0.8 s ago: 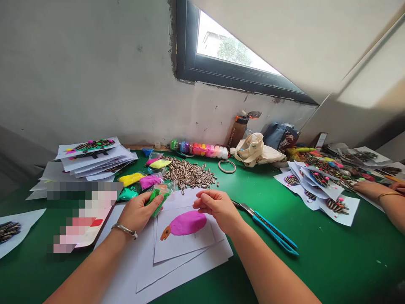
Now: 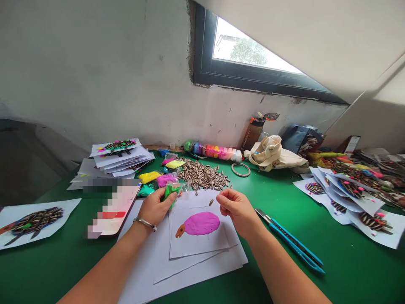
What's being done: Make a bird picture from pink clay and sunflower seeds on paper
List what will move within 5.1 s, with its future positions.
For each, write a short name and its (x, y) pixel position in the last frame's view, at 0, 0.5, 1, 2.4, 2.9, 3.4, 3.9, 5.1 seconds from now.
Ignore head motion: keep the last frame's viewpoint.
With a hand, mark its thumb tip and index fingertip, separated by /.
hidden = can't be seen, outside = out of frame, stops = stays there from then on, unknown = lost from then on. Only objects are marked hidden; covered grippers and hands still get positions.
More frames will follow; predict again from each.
left hand: (178, 193)/(177, 194) (177, 194)/(175, 185) (174, 197)/(175, 182) (198, 227)/(200, 204) (188, 210)/(189, 205) (185, 207)/(187, 211) (184, 205)/(186, 212) (183, 207)/(189, 207)
right hand: (217, 196)/(220, 201) (213, 200)/(216, 207) (212, 203)/(215, 211) (214, 201)/(214, 199) (207, 209)/(207, 209) (191, 220)/(184, 224) (183, 227)/(182, 239) (188, 235)/(176, 238)

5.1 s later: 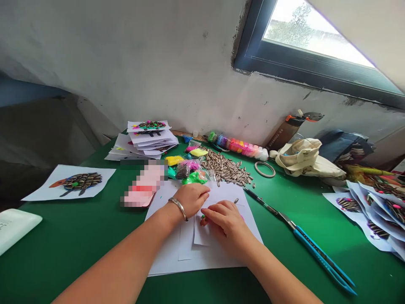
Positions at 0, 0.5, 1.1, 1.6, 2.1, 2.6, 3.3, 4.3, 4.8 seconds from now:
left hand: (207, 194)/(211, 194) (208, 194)/(211, 193) (207, 193)/(211, 192) (209, 193)/(210, 191) (209, 192)/(211, 191) (200, 184)/(206, 178) (206, 176)/(211, 174) (204, 182)/(209, 178) (205, 183)/(208, 178)
right hand: (212, 220)/(201, 220) (211, 220)/(202, 222) (224, 211)/(213, 208) (244, 199)/(235, 199) (239, 198)/(235, 201) (238, 196)/(232, 197) (237, 195)/(233, 198) (238, 196)/(230, 196) (237, 197)/(230, 196)

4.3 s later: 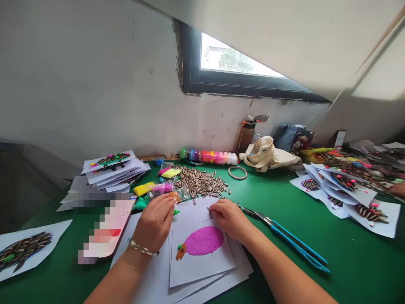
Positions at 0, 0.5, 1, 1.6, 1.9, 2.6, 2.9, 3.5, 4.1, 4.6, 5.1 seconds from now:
bag of bright green clay: (175, 210) (175, 210) (169, 209) (174, 211) (175, 211) (171, 211) (175, 217) (176, 222) stops
bag of black clay: hidden hidden hidden hidden hidden hidden hidden (152, 205) (173, 195) (183, 213) (185, 221)
left hand: (173, 208)/(179, 202) (176, 209)/(180, 201) (172, 210)/(171, 199) (174, 214)/(176, 200) (170, 212)/(176, 195) (166, 205)/(170, 194) (171, 209)/(175, 198) (173, 211)/(178, 212) (162, 200)/(160, 189) (188, 215)/(190, 207) (186, 214)/(189, 214)
right hand: (216, 211)/(208, 213) (215, 211)/(208, 213) (216, 211)/(208, 210) (216, 213)/(208, 213) (216, 213)/(208, 212) (212, 207)/(205, 205) (190, 200)/(183, 201) (157, 194)/(157, 195) (186, 187)/(185, 183) (196, 208)/(199, 208) (197, 220)/(195, 219)

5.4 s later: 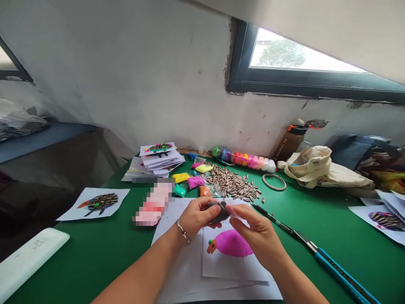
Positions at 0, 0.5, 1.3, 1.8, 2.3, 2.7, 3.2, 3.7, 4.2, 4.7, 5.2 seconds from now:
bag of black clay: (219, 212) (218, 212) (217, 217) (217, 216) (218, 213) (210, 202) (217, 207) (217, 208) (217, 210) stops
left hand: (222, 208)/(222, 209) (221, 207)/(222, 208) (228, 214)/(223, 213) (227, 212)/(221, 211) (229, 211)/(223, 208) (216, 199)/(211, 198) (221, 203)/(216, 201) (224, 206)/(218, 203) (225, 207)/(218, 203) (225, 211)/(220, 207) (225, 209)/(219, 208)
right hand: (230, 219)/(226, 210) (231, 225)/(225, 207) (228, 225)/(232, 231) (226, 223)/(224, 228) (228, 224)/(237, 226) (252, 199)/(249, 210) (236, 216)/(233, 207) (232, 220)/(233, 209) (233, 219)/(231, 208) (232, 221)/(231, 223) (232, 224)/(229, 220)

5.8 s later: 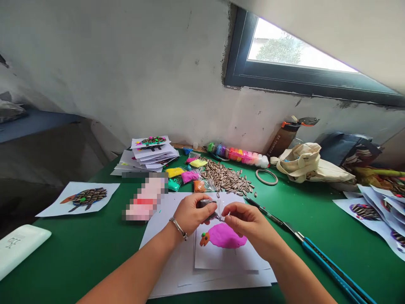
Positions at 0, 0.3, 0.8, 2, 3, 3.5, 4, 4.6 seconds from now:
bag of black clay: (209, 209) (210, 208) (215, 210) (216, 214) (213, 209) (211, 209) (213, 211) (215, 209)
right hand: (224, 216)/(224, 217) (226, 214)/(221, 213) (228, 214)/(229, 221) (227, 213)/(228, 218) (231, 210)/(230, 210) (223, 220)/(215, 209) (223, 218)/(227, 225) (228, 210)/(234, 214)

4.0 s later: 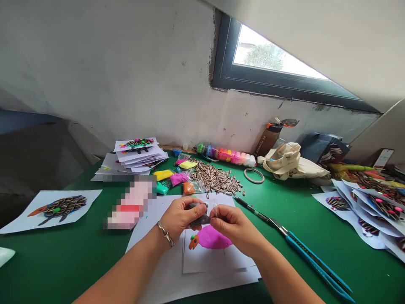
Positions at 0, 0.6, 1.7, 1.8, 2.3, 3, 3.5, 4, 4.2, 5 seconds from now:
bag of black clay: (200, 215) (201, 212) (189, 196) (192, 198) (192, 196) (199, 195) stops
left hand: (209, 205)/(204, 208) (208, 204)/(204, 206) (192, 200)/(194, 188) (193, 203)/(196, 190) (189, 206)/(191, 186) (198, 202)/(201, 192) (191, 203)/(196, 193) (196, 204)/(203, 198) stops
right hand: (211, 220)/(215, 227) (215, 211)/(222, 215) (223, 207)/(221, 208) (223, 207)/(221, 208) (225, 200)/(222, 205) (226, 197)/(224, 203) (225, 199)/(228, 210) (223, 198)/(224, 209) (227, 197)/(226, 199) (226, 194)/(227, 206)

